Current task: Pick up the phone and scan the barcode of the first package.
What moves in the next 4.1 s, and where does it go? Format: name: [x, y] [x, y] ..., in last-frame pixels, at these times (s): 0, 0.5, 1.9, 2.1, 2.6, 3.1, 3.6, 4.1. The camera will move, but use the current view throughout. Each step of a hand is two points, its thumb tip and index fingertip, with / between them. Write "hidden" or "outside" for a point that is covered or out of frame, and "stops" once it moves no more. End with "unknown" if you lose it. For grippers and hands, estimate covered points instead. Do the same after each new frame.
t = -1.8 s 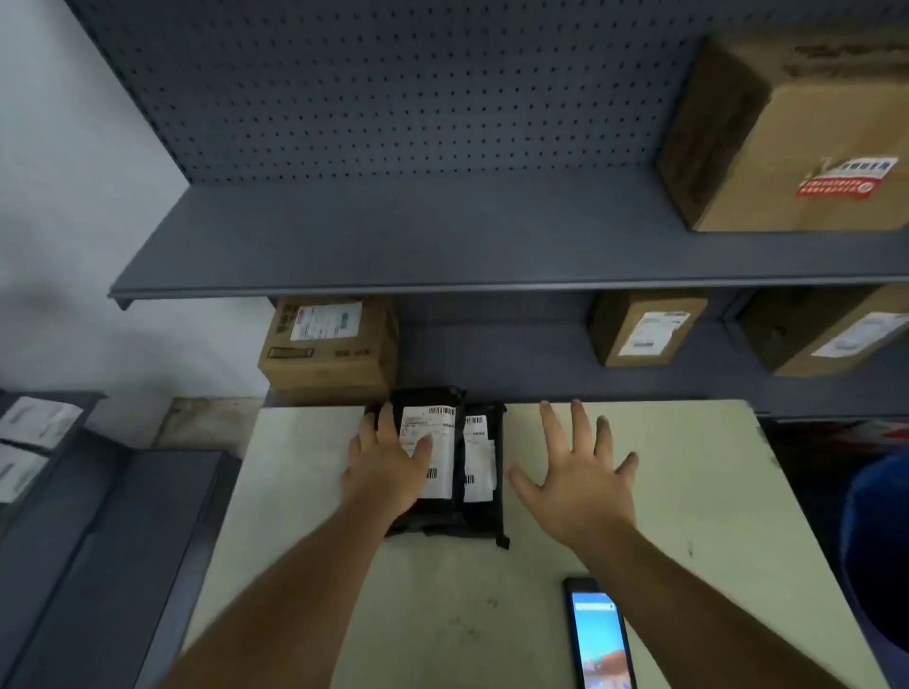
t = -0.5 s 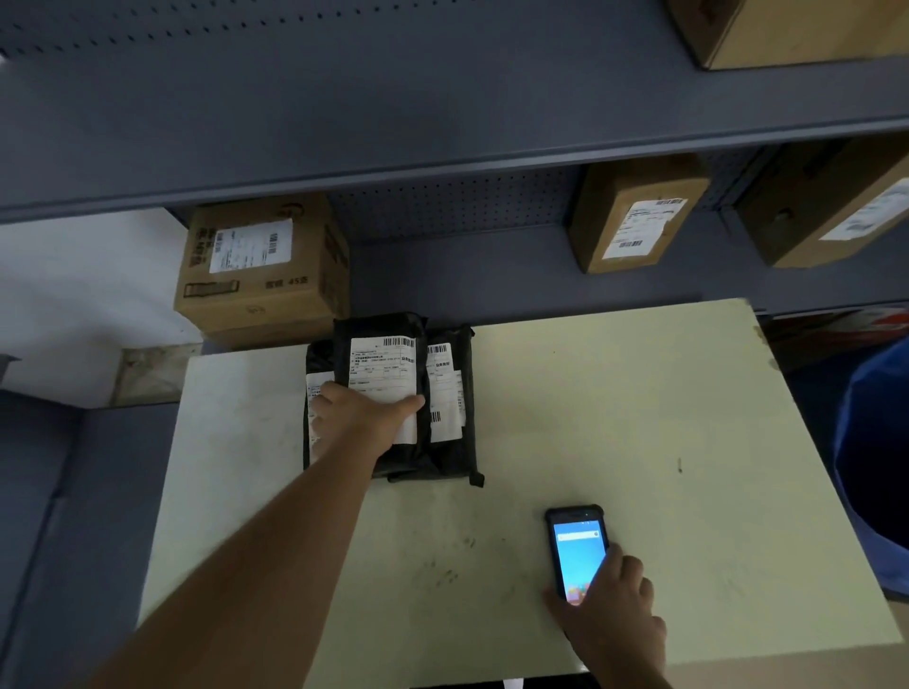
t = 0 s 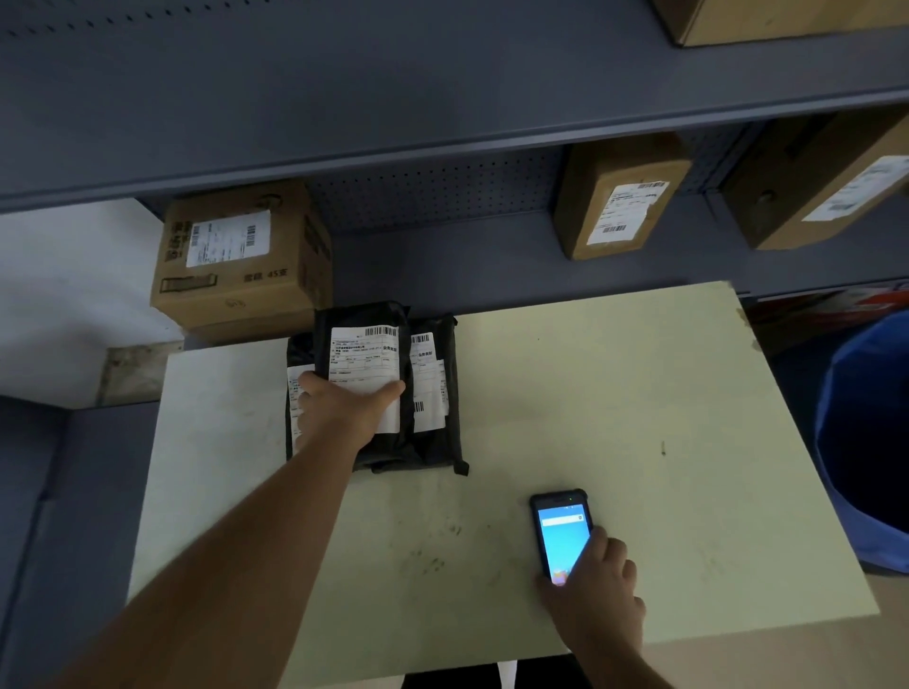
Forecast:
black handheld scanner phone: [565, 544] [567, 541] [518, 403] [510, 402] [501, 405] [505, 427] [506, 439] [524, 441]
black package with white label: [364, 379] [361, 382] [371, 380] [380, 378] [375, 356] [366, 326] [367, 332] [372, 330]
left hand: [403, 383]/[321, 378] [382, 387]/[300, 372] [396, 371]/[322, 360] [382, 368]/[352, 365] [372, 343]/[352, 342] [364, 328]/[319, 317] [365, 335]/[321, 326] [370, 333]/[321, 324]
right hand: [539, 567]/[594, 527] [542, 571]/[590, 523] [495, 431]/[541, 374] [490, 435]/[529, 374] [498, 446]/[527, 396] [498, 478]/[528, 417] [499, 498]/[529, 428] [517, 498]/[552, 434]

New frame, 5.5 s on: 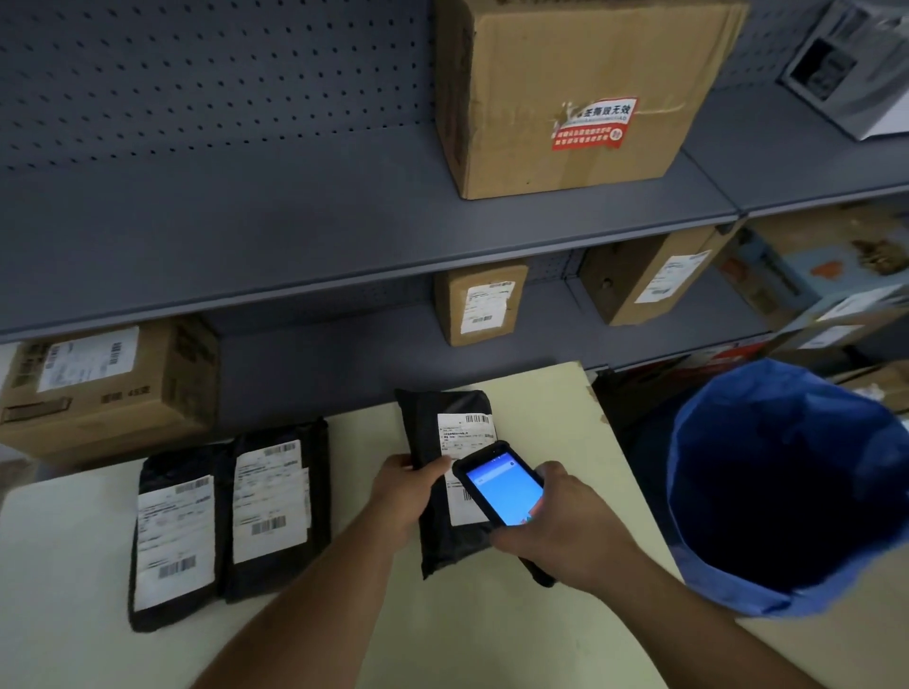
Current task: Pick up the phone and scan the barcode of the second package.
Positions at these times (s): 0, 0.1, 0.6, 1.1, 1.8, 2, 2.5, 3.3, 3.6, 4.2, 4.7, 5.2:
black handheld scanner phone: [508, 501] [520, 498] [534, 492] [480, 501] [381, 529] [388, 524] [400, 518] [412, 513] [390, 531] [330, 567] [332, 574] [394, 554]
black package with white label: [453, 476] [467, 474] [485, 459] stops
black package with overlapping white labels: [274, 507] [274, 507] [274, 507] [274, 507] [274, 507] [274, 507] [319, 494] [329, 485] [280, 456] [224, 457] [223, 466] [308, 478]
left hand: [452, 459]/[431, 463] [464, 456]/[445, 462] [477, 438]/[463, 450] [419, 456]/[413, 443] [288, 501]/[238, 507] [307, 496]/[255, 497] [339, 486]/[285, 483] [333, 466]/[317, 470] [283, 455]/[255, 445] [225, 460]/[197, 442] [226, 469]/[197, 452] [307, 464]/[292, 456]
right hand: [493, 541]/[527, 491] [505, 536]/[537, 487] [522, 525]/[553, 475] [470, 536]/[497, 491] [370, 569]/[401, 519] [375, 564]/[407, 513] [389, 559]/[417, 507] [403, 547]/[433, 496] [380, 573]/[413, 518] [321, 616]/[357, 548] [322, 626]/[358, 556] [386, 598]/[417, 541]

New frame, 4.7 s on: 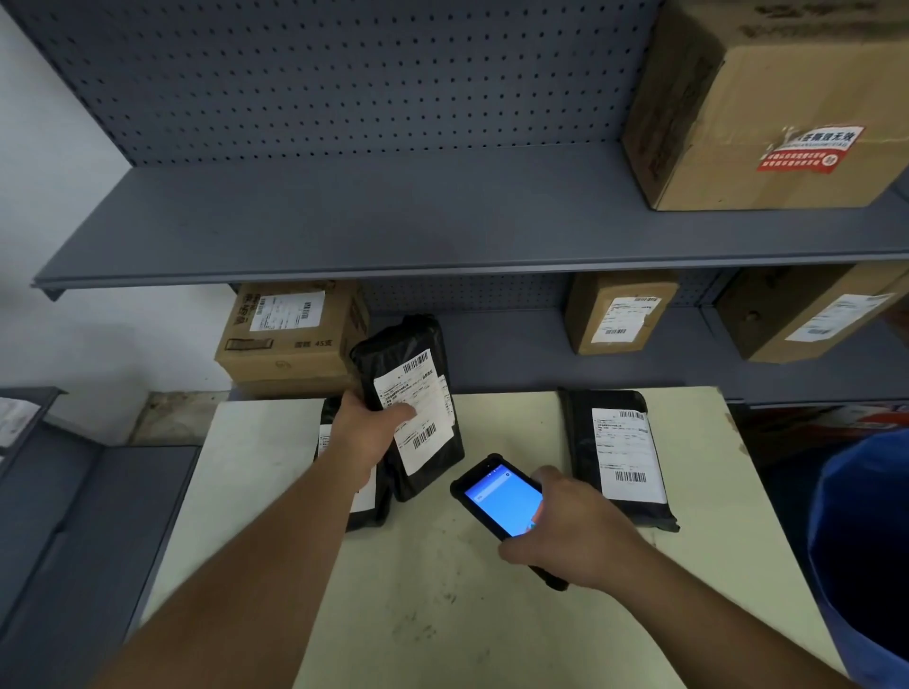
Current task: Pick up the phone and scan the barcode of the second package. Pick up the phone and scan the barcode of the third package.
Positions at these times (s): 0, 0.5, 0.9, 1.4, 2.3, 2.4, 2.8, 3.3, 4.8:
black handheld scanner phone: [510, 511] [561, 510] [611, 507] [639, 497] [500, 495] [479, 497] [432, 495] [434, 495] [504, 518]
black package with overlapping white labels: [409, 408] [471, 434] [518, 450] [544, 453] stops
black package with white label: [352, 467] [352, 467] [352, 467] [352, 467] [352, 467] [352, 467] [352, 467] [358, 462] [416, 434]
left hand: [412, 411]/[385, 394] [472, 423]/[452, 415] [514, 429]/[495, 434] [532, 434]/[530, 446] [407, 448]/[397, 440] [386, 451]/[381, 444] [329, 454]/[296, 453] [376, 460]/[328, 460] [411, 432]/[396, 424]
right hand: [504, 550]/[529, 503] [556, 544]/[580, 504] [604, 532]/[630, 504] [634, 525]/[660, 500] [495, 523]/[520, 486] [472, 524]/[500, 488] [423, 524]/[452, 490] [426, 522]/[453, 495] [496, 546]/[522, 512]

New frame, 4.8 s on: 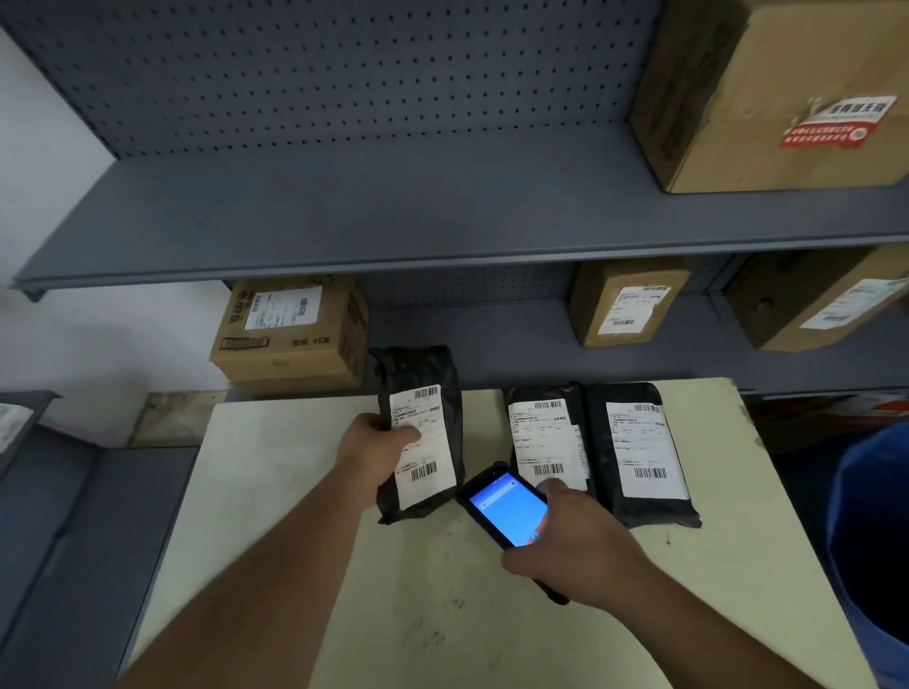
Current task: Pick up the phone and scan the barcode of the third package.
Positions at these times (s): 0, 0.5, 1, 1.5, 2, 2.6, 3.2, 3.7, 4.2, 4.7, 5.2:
black handheld scanner phone: [514, 523] [528, 537] [537, 550] [572, 546] [657, 540] [709, 538] [671, 565] [602, 568] [579, 618] [576, 645] [567, 638]
black package with white label: [419, 435] [435, 413] [437, 417] [468, 417] [557, 431] [601, 437] stops
left hand: [415, 433]/[398, 424] [432, 417]/[414, 406] [432, 424]/[414, 413] [462, 420]/[447, 409] [556, 423]/[547, 420] [595, 421]/[594, 422] [568, 422]/[564, 425] [507, 475]/[483, 439] [467, 546]/[447, 508] [454, 578]/[432, 534] [447, 582]/[428, 543]
right hand: [507, 554]/[534, 517] [523, 575]/[550, 532] [533, 587]/[559, 540] [569, 582]/[594, 540] [657, 574]/[682, 540] [704, 569]/[725, 531] [670, 599]/[687, 553] [580, 601]/[616, 551] [551, 650]/[596, 612] [546, 671]/[598, 637] [535, 653]/[593, 630]

